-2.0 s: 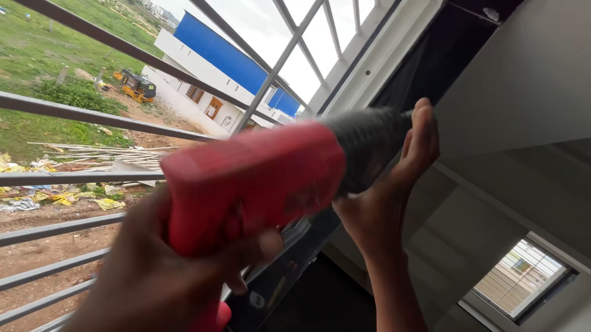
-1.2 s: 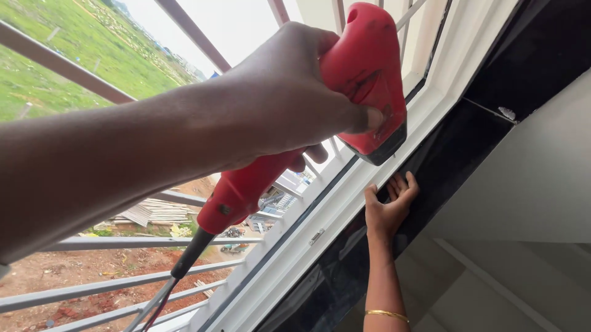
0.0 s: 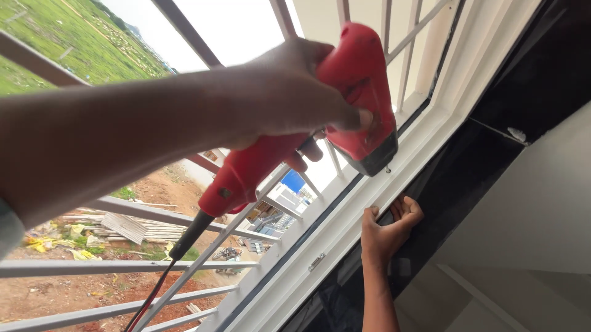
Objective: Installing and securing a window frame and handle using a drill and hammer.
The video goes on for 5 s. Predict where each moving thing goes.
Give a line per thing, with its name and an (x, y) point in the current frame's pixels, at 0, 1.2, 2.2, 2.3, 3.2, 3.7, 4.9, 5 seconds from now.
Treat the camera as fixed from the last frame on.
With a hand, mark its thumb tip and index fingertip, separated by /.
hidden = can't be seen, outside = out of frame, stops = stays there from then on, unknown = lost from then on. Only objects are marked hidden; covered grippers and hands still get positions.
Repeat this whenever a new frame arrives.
left hand: (369, 126)/(347, 85) (370, 119)/(344, 91) (355, 128)/(348, 82) (361, 125)/(345, 88) (354, 123)/(342, 89) (354, 129)/(337, 81) (366, 135)/(342, 92) (367, 137)/(344, 91)
right hand: (374, 208)/(403, 197) (371, 208)/(393, 205) (195, 220)/(239, 182) (198, 227)/(240, 182) (210, 195)/(222, 184) (220, 189)/(231, 175) (213, 188)/(225, 177) (218, 192)/(228, 179)

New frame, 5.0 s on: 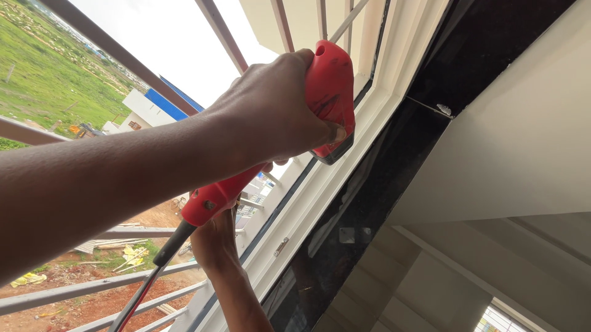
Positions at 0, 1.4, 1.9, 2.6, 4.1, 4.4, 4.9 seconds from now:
red corded drill: (317, 115) (317, 114) (319, 112) (327, 121) (325, 122) (327, 123) (338, 121)
left hand: (340, 134)/(313, 87) (339, 132)/(313, 81) (337, 132)/(314, 85) (335, 138)/(323, 91) (315, 136)/(314, 138) (317, 137)/(315, 141) (338, 141)/(326, 104)

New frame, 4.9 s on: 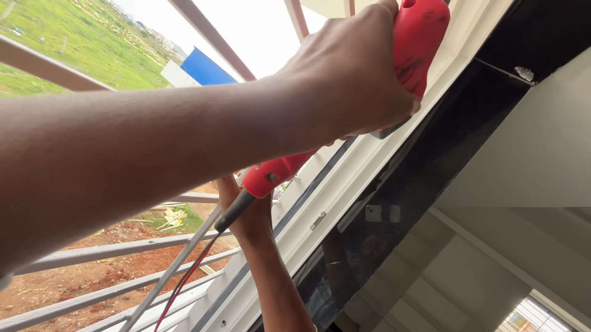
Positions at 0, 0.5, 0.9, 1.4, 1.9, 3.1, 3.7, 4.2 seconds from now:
red corded drill: (399, 78) (410, 78) (412, 79) (425, 73) (424, 85) (409, 89) (398, 72) (402, 69)
left hand: (398, 103)/(385, 59) (396, 108)/(402, 48) (397, 104)/(402, 43) (403, 102)/(401, 82) (402, 112)/(400, 79) (432, 114)/(408, 67) (440, 99)/(411, 37) (435, 111)/(419, 54)
right hand: (217, 162)/(232, 144) (224, 175)/(225, 165) (222, 174)/(223, 170) (222, 170)/(225, 161) (205, 170)/(210, 159) (385, 125)/(360, 129) (446, 97)/(396, 88) (449, 97)/(408, 75)

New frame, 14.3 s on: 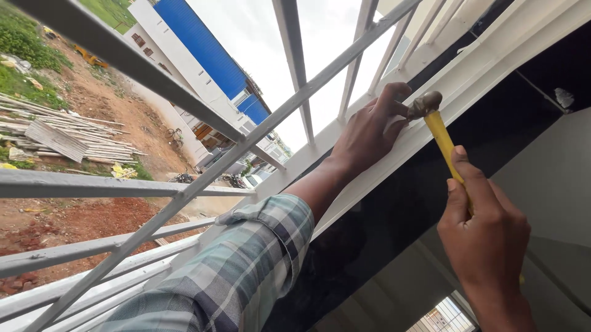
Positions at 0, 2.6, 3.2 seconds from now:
yellow-handled hammer: (452, 161) outside outside
left hand: (406, 123)/(405, 92) (347, 326)/(336, 294) outside
right hand: (454, 183)/(460, 150) outside outside

